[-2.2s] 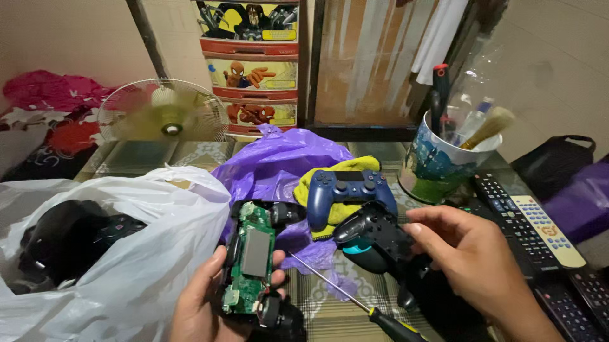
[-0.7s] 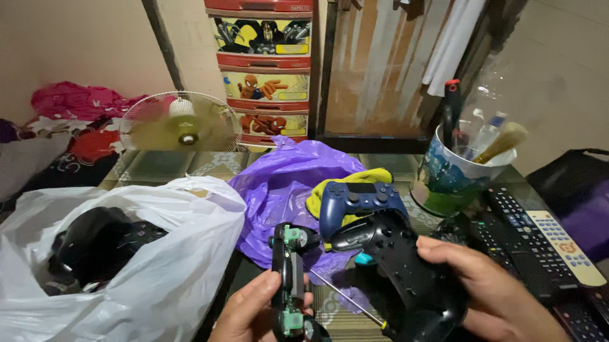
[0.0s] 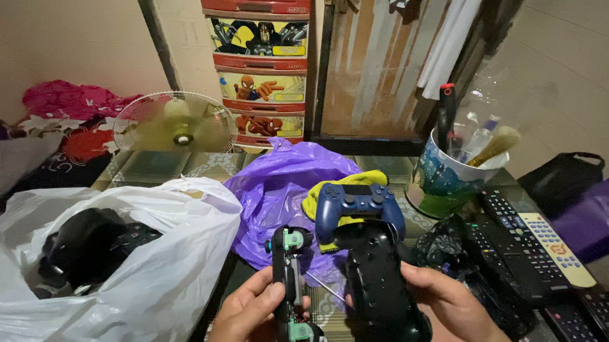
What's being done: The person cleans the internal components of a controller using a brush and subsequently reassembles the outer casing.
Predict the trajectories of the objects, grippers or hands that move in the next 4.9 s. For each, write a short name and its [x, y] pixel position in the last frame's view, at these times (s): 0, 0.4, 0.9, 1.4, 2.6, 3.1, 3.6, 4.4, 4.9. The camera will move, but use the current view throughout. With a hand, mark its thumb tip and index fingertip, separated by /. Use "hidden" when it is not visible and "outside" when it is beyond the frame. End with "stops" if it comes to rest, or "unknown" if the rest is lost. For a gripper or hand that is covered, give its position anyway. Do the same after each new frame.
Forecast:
black game controller body with green circuit board: [288, 285] [288, 285] [290, 286] [305, 290] [307, 292] [307, 293] [308, 293] [309, 293] [312, 295]
black controller back shell: [379, 280] [381, 276] [370, 281] [337, 286] [322, 287] stops
left hand: [276, 282]/[294, 271] [276, 287]/[294, 271] [280, 293]/[293, 271] [301, 308]/[300, 268] [304, 310]/[299, 266] [305, 310]/[301, 268] [307, 310]/[304, 270] [308, 312]/[305, 269] [312, 314]/[314, 279]
right hand: [407, 267]/[359, 262] [405, 262]/[359, 259] [395, 264]/[352, 254] [346, 291]/[351, 293] [333, 295]/[336, 288] [330, 298]/[332, 290] [329, 299]/[333, 288] [330, 297]/[328, 281] [331, 304]/[336, 300]

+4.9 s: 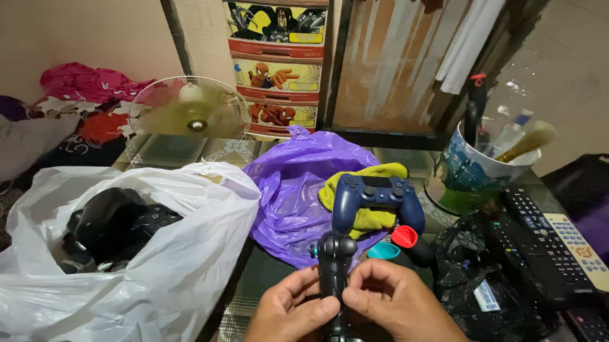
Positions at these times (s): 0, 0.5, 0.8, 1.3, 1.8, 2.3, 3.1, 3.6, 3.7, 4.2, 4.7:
black game controller body with green circuit board: [330, 285] [358, 305] [353, 284] [347, 288] [333, 299] [328, 301] [344, 289] [334, 265] [341, 259] [332, 299] [337, 293]
black controller back shell: [342, 282] [375, 303] [355, 294] [348, 298] [336, 303] [332, 305] [346, 299] [346, 269] hidden hidden hidden
left hand: [330, 303]/[331, 270] [334, 325]/[357, 312] [278, 261]/[329, 264] [329, 301]/[330, 270] [332, 309]/[325, 268] [329, 313]/[325, 269] [323, 303]/[326, 262] [338, 313]/[323, 266] [339, 294]/[346, 270] [313, 300]/[274, 243] [284, 270]/[301, 245]
right hand: [349, 295]/[354, 291] [366, 337]/[352, 255] [376, 286]/[374, 248] [372, 290]/[367, 254] [328, 323]/[314, 302] [322, 322]/[312, 305] [383, 297]/[383, 260] [362, 272]/[359, 261] [354, 270]/[355, 252] [382, 309]/[361, 286] [372, 286]/[365, 240]

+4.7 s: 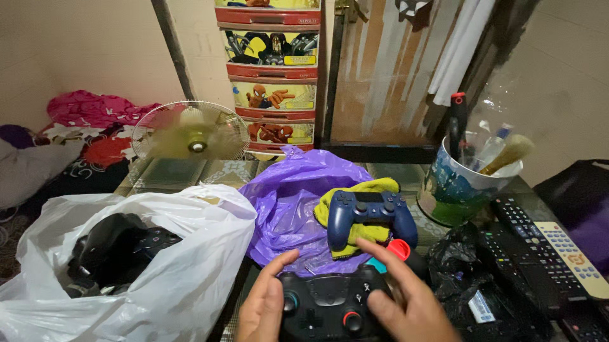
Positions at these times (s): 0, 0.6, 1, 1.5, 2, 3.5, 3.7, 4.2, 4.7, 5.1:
black game controller body with green circuit board: [331, 306] [338, 308] [338, 307] [339, 307] [339, 307] [340, 309] [341, 308] [336, 306] [339, 309] [341, 313]
left hand: [279, 285]/[295, 260] [268, 299]/[301, 272] [271, 299]/[301, 269] [272, 296]/[305, 274] [276, 302]/[298, 268] [270, 304]/[292, 255] [315, 306]/[290, 251] [310, 315]/[291, 258] [319, 320]/[289, 258] [283, 317]/[304, 280]
right hand: [364, 297]/[356, 252] [372, 309]/[374, 268] [371, 308]/[374, 268] [370, 308]/[375, 268] [371, 313]/[375, 266] [370, 314]/[376, 270] [367, 319]/[376, 256] [364, 317]/[373, 258] [371, 307]/[376, 258] [371, 324]/[376, 267]

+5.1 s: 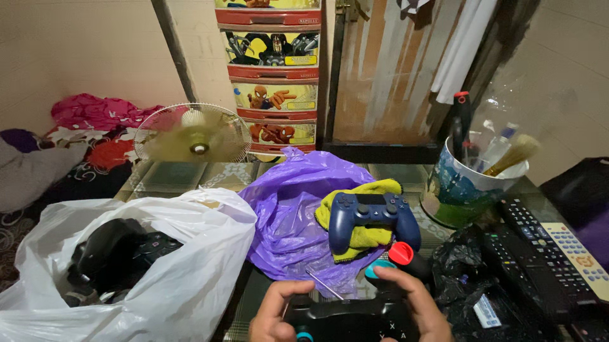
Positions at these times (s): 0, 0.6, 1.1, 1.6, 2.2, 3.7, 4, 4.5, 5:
left hand: [287, 324]/[308, 285] [280, 323]/[309, 289] [275, 324]/[309, 286] [273, 317]/[308, 286] [274, 321]/[297, 275] [276, 310]/[311, 283] [296, 312]/[304, 259] [320, 321]/[308, 271] [309, 303]/[303, 264]
right hand: [377, 332]/[382, 273] [376, 332]/[385, 277] [373, 333]/[382, 279] [374, 331]/[382, 277] [380, 324]/[386, 269] [396, 312]/[383, 275] [389, 316]/[378, 264] [388, 312]/[374, 275] [381, 319]/[372, 263]

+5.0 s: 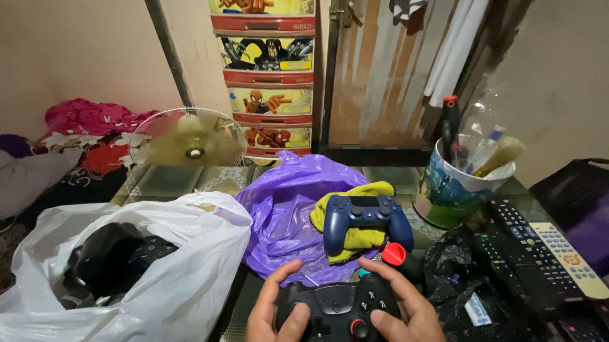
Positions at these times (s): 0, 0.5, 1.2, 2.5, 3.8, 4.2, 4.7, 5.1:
black game controller body with green circuit board: [335, 310] [349, 299] [352, 298] [346, 302] [344, 308] [347, 307] [339, 303] [342, 302]
left hand: [304, 303]/[298, 265] [310, 272]/[319, 257] [309, 272]/[318, 255] [295, 276]/[308, 255] [333, 300]/[307, 263] [329, 299]/[302, 254] [323, 316]/[301, 247] [322, 318]/[301, 247]
right hand: [375, 318]/[366, 263] [376, 286]/[373, 254] [384, 296]/[374, 254] [384, 302]/[367, 257] [359, 299]/[357, 266] [364, 289]/[363, 262] [374, 302]/[364, 255] [375, 306]/[369, 255]

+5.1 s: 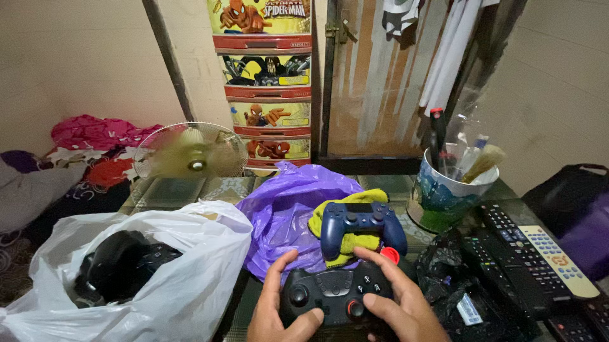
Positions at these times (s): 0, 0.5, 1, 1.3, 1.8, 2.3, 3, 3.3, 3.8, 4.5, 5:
black game controller body with green circuit board: [335, 297] [335, 297] [343, 288] [324, 298] [267, 291] [275, 299] [282, 298] [283, 292] [280, 296] [284, 296] [291, 290]
black controller back shell: hidden hidden hidden [328, 298] [275, 291] [281, 298] [289, 297] [290, 291] [286, 293] [290, 294] [298, 289]
screwdriver with black and yellow handle: hidden hidden hidden hidden [376, 328] [390, 324] [450, 254] [460, 251] [463, 289] [452, 306] [442, 281]
left hand: [317, 311]/[297, 247] [308, 312]/[293, 249] [307, 299]/[275, 250] [292, 285]/[322, 272] [243, 257]/[282, 265] [251, 267]/[295, 264] [257, 266]/[295, 267] [261, 268]/[297, 268] [255, 267]/[298, 267] [265, 271]/[288, 261] [272, 275]/[293, 252]
right hand: [365, 299]/[360, 254] [362, 306]/[356, 253] [369, 292]/[372, 240] [334, 332]/[354, 278] outside/[398, 323] outside/[419, 330] [502, 262]/[490, 263] [503, 241]/[488, 259] [486, 250]/[486, 279] [482, 253]/[480, 284] [483, 254]/[478, 280]

